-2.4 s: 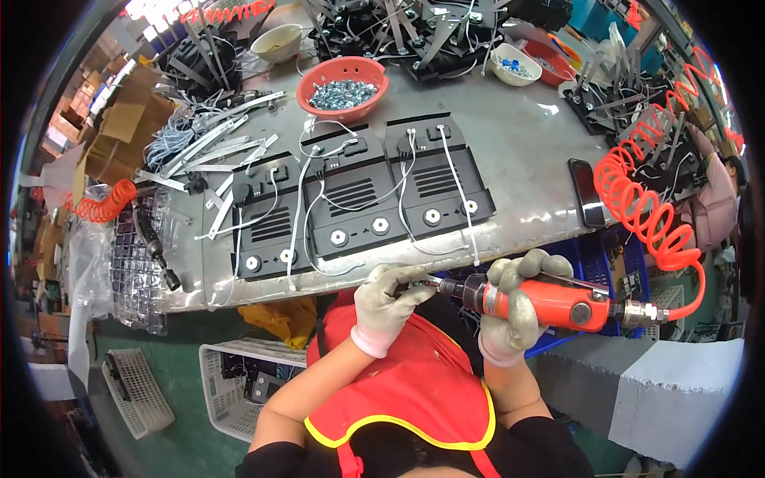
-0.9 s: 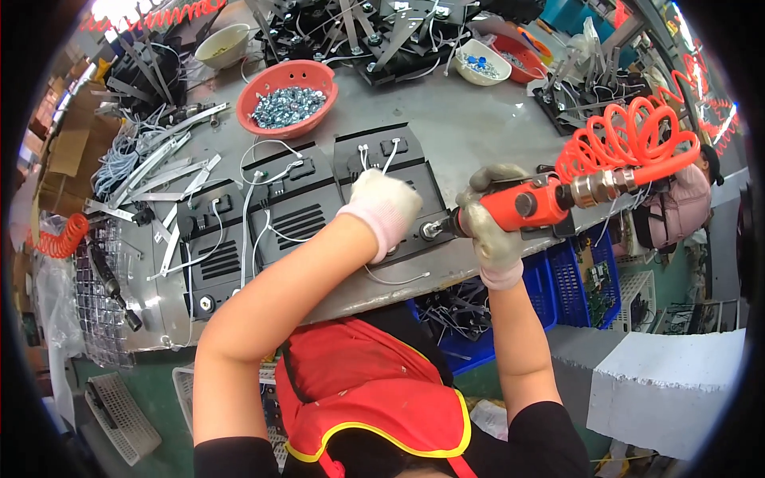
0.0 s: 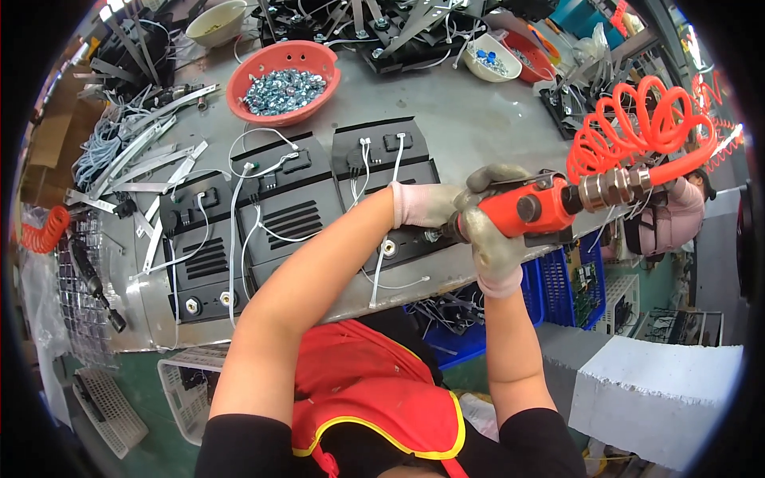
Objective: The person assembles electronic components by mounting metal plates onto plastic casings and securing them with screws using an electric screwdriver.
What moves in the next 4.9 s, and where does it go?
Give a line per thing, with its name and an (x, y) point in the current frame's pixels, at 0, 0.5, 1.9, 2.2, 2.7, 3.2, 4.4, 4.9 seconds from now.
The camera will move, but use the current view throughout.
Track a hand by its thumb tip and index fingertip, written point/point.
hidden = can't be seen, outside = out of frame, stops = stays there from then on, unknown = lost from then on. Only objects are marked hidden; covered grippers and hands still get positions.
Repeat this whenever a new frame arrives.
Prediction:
red pneumatic screwdriver: (524, 209) (528, 216) (495, 232) (499, 236) (496, 236) (494, 240) (490, 237) (509, 266)
flat metal strip: hidden hidden (187, 122) (172, 138) (230, 261) (241, 284) (231, 260) (266, 335)
left hand: (474, 231)/(485, 227) (479, 231)/(483, 237) (175, 146)/(178, 141) (144, 181)/(138, 176) (209, 268)/(217, 251) (290, 102)/(288, 90) (197, 207)/(192, 197) (222, 272)/(213, 254)
right hand: (468, 203)/(490, 175) (474, 215)/(498, 174) (493, 223)/(482, 211) (499, 226)/(484, 213) (494, 231)/(490, 221) (490, 236)/(486, 224) (492, 229)/(486, 218) (506, 267)/(502, 228)

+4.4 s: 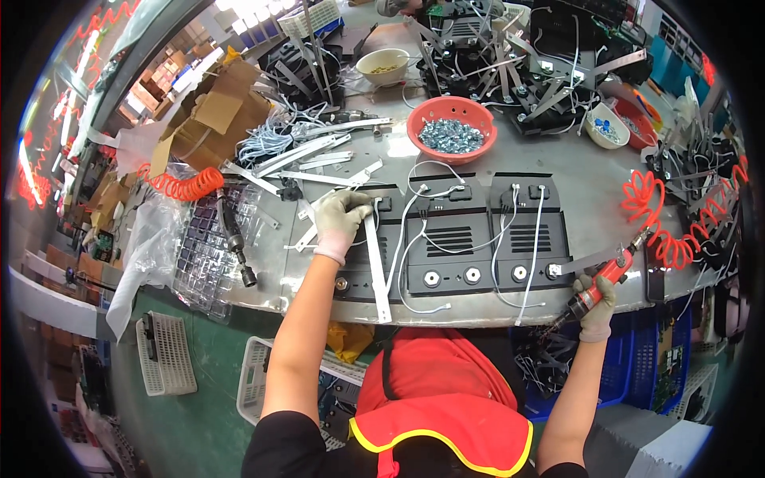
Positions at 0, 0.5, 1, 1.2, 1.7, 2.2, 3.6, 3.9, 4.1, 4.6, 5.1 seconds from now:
red pneumatic screwdriver: (598, 287) (609, 307) (598, 360) (585, 372) (568, 381) (562, 384) (576, 245) (579, 242) (588, 240) (625, 324) (546, 265)
black casing with white wires: (528, 233) (528, 233) (528, 233) (528, 233) (528, 233) (528, 233) (528, 233) (528, 233) (534, 219) (557, 201) (565, 198)
flat metal strip: (586, 262) (586, 262) (586, 262) (586, 262) (586, 262) (586, 262) hidden hidden hidden (606, 223) (618, 215)
flat metal strip: (377, 265) (393, 332) (443, 400) (446, 408) (456, 417) (470, 393) (495, 241) (495, 241) (507, 240) hidden hidden
left hand: (367, 210)/(364, 201) (391, 258)/(386, 243) (489, 332)/(493, 317) (491, 344)/(498, 327) (486, 350)/(500, 342) (495, 327)/(512, 316) (516, 270)/(515, 266) (522, 270)/(518, 263) (526, 266)/(524, 260) (566, 252)/(570, 225) (363, 176)/(375, 166)
right hand: (600, 278)/(596, 270) (607, 306)/(608, 274) (581, 361)/(623, 312) (551, 372)/(598, 332) (530, 380)/(570, 347) (520, 371)/(556, 341) (538, 243)/(554, 215) (538, 245)/(553, 217) (546, 237)/(563, 212) (595, 325)/(621, 279) (536, 281)/(528, 259)

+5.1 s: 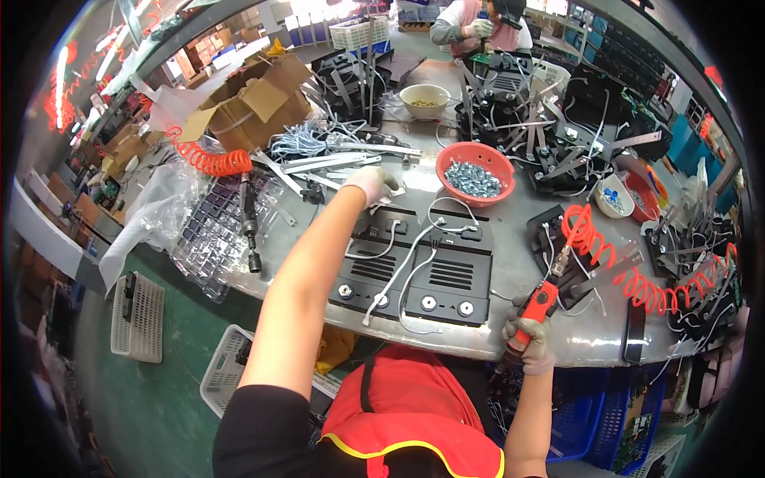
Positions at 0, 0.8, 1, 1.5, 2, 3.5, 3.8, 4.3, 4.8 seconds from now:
flat metal strip: hidden (318, 223) (318, 223) (318, 223) (318, 233) (383, 284) (376, 290) stops
flat metal strip: hidden (379, 195) (379, 195) (357, 157) (369, 186) stops
left hand: (383, 198)/(396, 192) (338, 135)/(345, 128) (390, 180)/(404, 177) (359, 126)/(359, 119) (315, 209)/(302, 202) (382, 331)/(385, 316) (450, 179)/(454, 176) (461, 181)/(463, 173) (356, 224)/(361, 222)

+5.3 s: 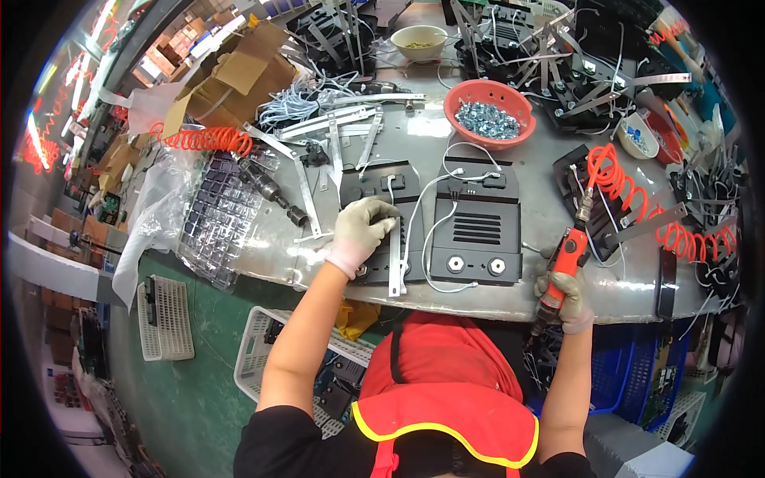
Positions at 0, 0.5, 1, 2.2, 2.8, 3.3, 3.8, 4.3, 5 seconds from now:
red pneumatic screwdriver: (563, 269) (564, 268) (579, 287) (588, 362) (601, 304) (574, 248) (580, 249) (581, 242) (560, 237)
flat metal strip: (396, 256) (394, 257) (424, 292) (471, 329) (493, 275) hidden hidden hidden hidden
left hand: (393, 221)/(394, 215) (385, 221)/(384, 213) (401, 264)/(405, 251) (486, 339)/(483, 321) (498, 281)/(501, 267) (497, 258)/(505, 241) (552, 273)/(555, 276) (543, 271)/(547, 276) (522, 267)/(541, 266)
right hand: (556, 275)/(547, 253) (556, 275)/(547, 253) (563, 297)/(558, 264) (558, 364)/(602, 323) (572, 286)/(605, 247) (526, 241)/(546, 211) (535, 242)/(560, 202) (534, 242)/(559, 199) (512, 241)/(533, 199)

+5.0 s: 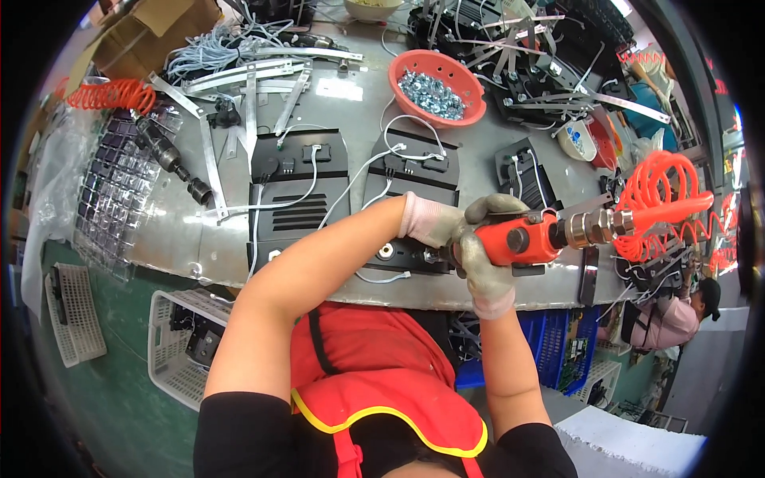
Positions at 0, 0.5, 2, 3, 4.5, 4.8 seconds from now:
red pneumatic screwdriver: (514, 240) (552, 323) (505, 286) (509, 287) (587, 347) (566, 367)
black casing with white wires: (409, 197) (425, 202) (449, 217) stops
flat metal strip: hidden hidden (305, 263) (305, 263) (368, 334) (365, 372)
left hand: (455, 256)/(475, 257) (486, 203)/(497, 186) (412, 97)/(420, 94) (228, 158)/(241, 148) (368, 225)/(369, 200) (412, 293)/(417, 272)
right hand: (459, 238)/(490, 197) (528, 329)/(555, 276) (495, 292)/(493, 261) (497, 291)/(499, 261) (580, 353)/(609, 297) (532, 373)/(575, 331)

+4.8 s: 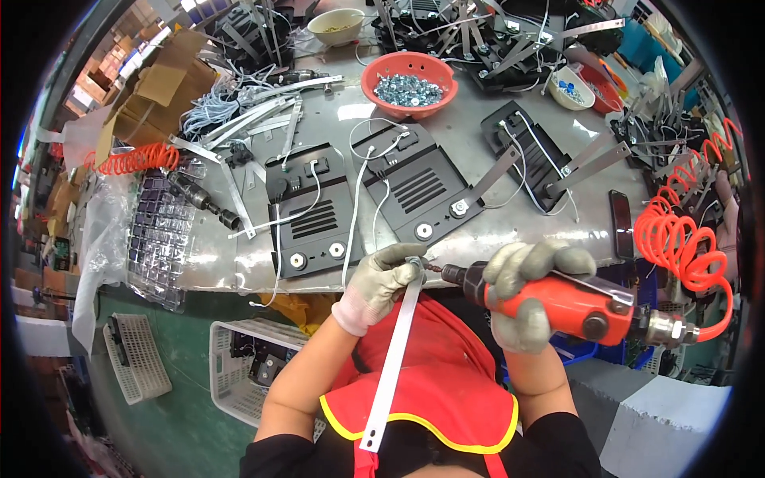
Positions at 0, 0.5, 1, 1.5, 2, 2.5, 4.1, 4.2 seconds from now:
red pneumatic screwdriver: (559, 304) (514, 317) (483, 197) (463, 184) (449, 184) (502, 194) (591, 201) (591, 201)
black casing with white wires: (527, 154) (527, 154) (527, 154) (527, 154) (527, 154) (527, 154) (433, 149) (420, 160)
black casing with white wires: (416, 186) (416, 186) (416, 186) (416, 186) (408, 178) (425, 182) (434, 229) (432, 229)
flat metal strip: (592, 168) (592, 168) (592, 168) (592, 168) (592, 168) (592, 168) (541, 103) (528, 110)
flat metal strip: (589, 152) (589, 152) (589, 152) (589, 152) (589, 152) hidden (489, 81) (467, 89)
flat metal strip: (393, 356) (469, 338) (376, 217) (352, 233) (366, 241) (360, 234) (391, 276) (393, 277)
left hand: (414, 267)/(422, 248) (424, 272)/(432, 260) (428, 253)/(419, 237) (406, 242)/(405, 235) (418, 244)/(414, 236) (410, 235)/(410, 236) (422, 281)/(418, 259) (422, 282)/(412, 254)
right hand: (518, 316)/(560, 259) (455, 318)/(480, 273) (428, 205)/(439, 163) (422, 203)/(426, 165) (407, 208)/(410, 170) (449, 207)/(458, 170) (485, 159)/(487, 150) (468, 168)/(470, 158)

